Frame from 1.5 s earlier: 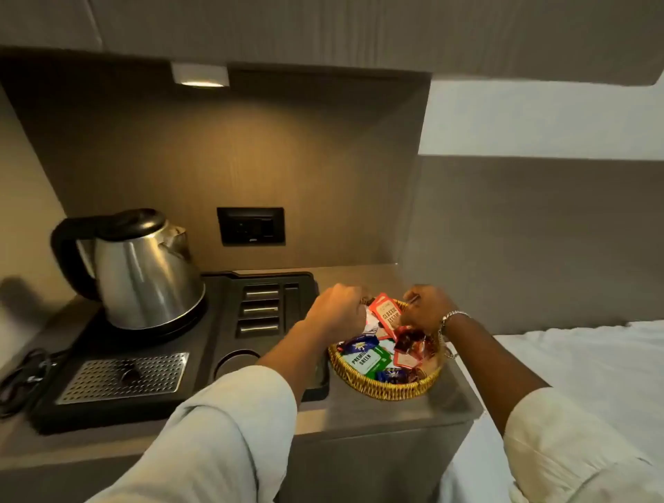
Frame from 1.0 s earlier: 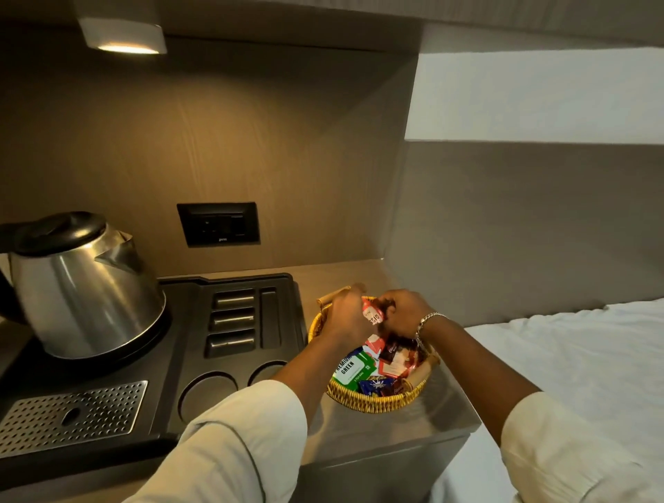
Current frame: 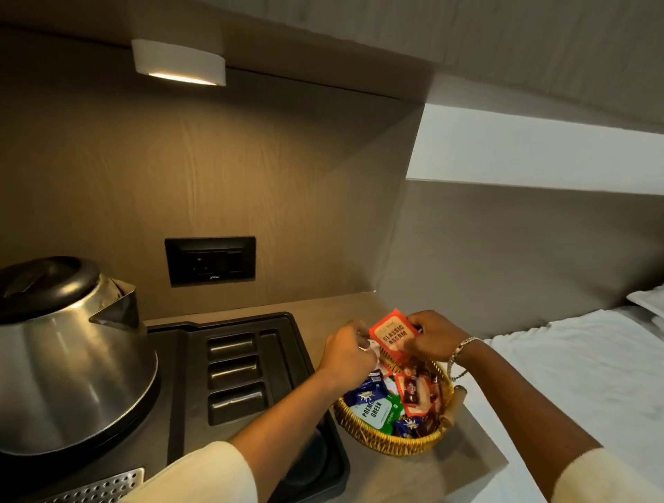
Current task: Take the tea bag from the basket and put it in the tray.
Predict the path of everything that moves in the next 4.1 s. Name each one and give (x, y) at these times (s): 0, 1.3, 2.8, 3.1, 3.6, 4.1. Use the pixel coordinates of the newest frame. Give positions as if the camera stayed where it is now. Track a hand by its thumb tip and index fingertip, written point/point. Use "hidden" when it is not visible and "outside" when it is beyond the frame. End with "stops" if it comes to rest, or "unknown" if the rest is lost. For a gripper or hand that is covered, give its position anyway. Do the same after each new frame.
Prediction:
red Classic Assam tea bag: (395, 335) (233, 325) (231, 333) stops
blue sachets: (365, 392) hidden (371, 381) (347, 361) (257, 360) (244, 392)
left hand: (376, 348)/(371, 329) (222, 332)/(213, 322) (363, 377)/(366, 375) (332, 346)/(335, 343) (221, 382)/(235, 360) (203, 414)/(217, 421)
right hand: (400, 344)/(397, 336) (237, 343)/(247, 334) (374, 380)/(375, 379) (353, 353)/(357, 360) (277, 345)/(279, 351) (267, 380)/(266, 377)

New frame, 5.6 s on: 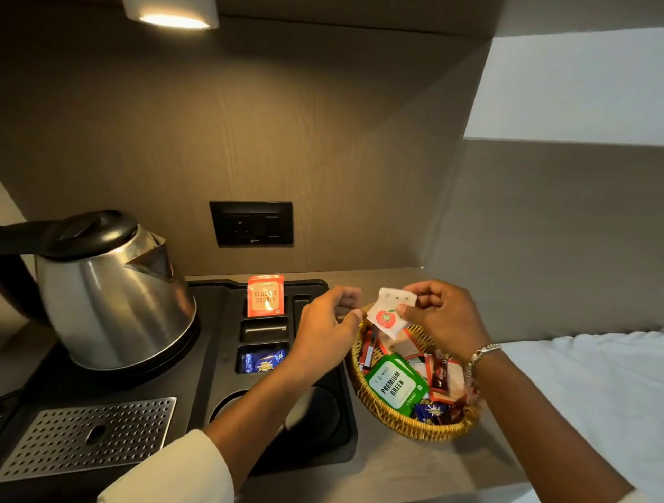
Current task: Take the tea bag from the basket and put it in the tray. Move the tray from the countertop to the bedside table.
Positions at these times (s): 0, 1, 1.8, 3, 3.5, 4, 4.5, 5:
white sachet with red logo: (391, 311) (260, 305) (262, 328) stops
red coffee stick sachet: hidden hidden hidden (411, 333) (313, 314) (293, 313) (280, 324) (280, 324)
red coffee stick sachet: hidden hidden hidden (441, 381) (395, 338) (304, 326) (271, 347) (271, 347)
left hand: (361, 310)/(361, 293) (249, 303)/(253, 297) (353, 313)/(360, 314) (421, 331)/(412, 321) (318, 306)/(312, 306) (287, 305)/(291, 309) (57, 375)/(62, 367) (57, 364)/(50, 363)
right hand: (395, 309)/(400, 294) (265, 309)/(268, 315) (395, 325)/(399, 322) (452, 396)/(455, 395) (408, 356)/(411, 347) (311, 325)/(317, 311) (300, 348)/(303, 352) (284, 382)/(325, 357)

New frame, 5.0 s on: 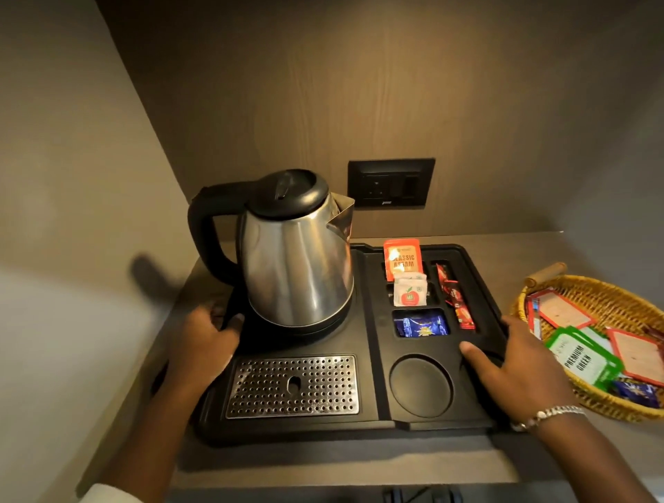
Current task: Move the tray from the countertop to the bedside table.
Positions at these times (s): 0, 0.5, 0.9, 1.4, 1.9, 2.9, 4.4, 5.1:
black tray with steel kettle: (358, 340) (359, 354) (361, 406) (370, 406) (407, 490) outside hidden hidden
left hand: (240, 318)/(233, 317) (225, 317)/(229, 309) (226, 353)/(227, 335) outside outside outside unknown
right hand: (459, 348)/(495, 325) (478, 333)/(513, 333) (501, 387)/(516, 383) (532, 390)/(543, 387) (589, 448)/(577, 429) unknown

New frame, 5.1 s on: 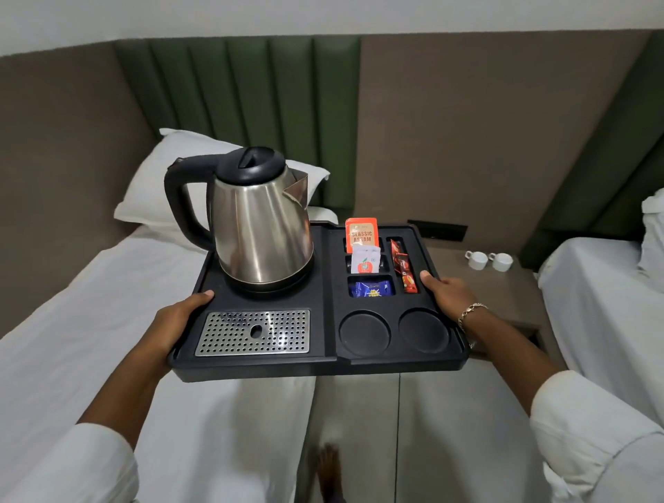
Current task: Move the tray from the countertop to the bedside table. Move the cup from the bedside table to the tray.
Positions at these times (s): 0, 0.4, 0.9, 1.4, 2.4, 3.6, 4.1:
black tray with steel kettle: (320, 300) (359, 232) (400, 239) (416, 272) stops
white cup: (477, 260) (477, 260) (477, 260) (477, 260) (477, 260) (476, 256) (440, 280)
white cup: (501, 262) (501, 262) (501, 262) (501, 262) (501, 262) (499, 263) (463, 282)
left hand: (214, 292)/(219, 307) (292, 217)/(291, 232) (354, 230)/(354, 240) (376, 262)/(374, 270) (389, 256)/(386, 259) (484, 261)/(474, 249) (449, 284)/(437, 271)
right hand: (420, 270)/(419, 293) (431, 216)/(430, 235) (454, 228)/(452, 236) (464, 269)/(464, 278) (475, 257)/(481, 265) (491, 266)/(503, 259) (455, 286)/(466, 276)

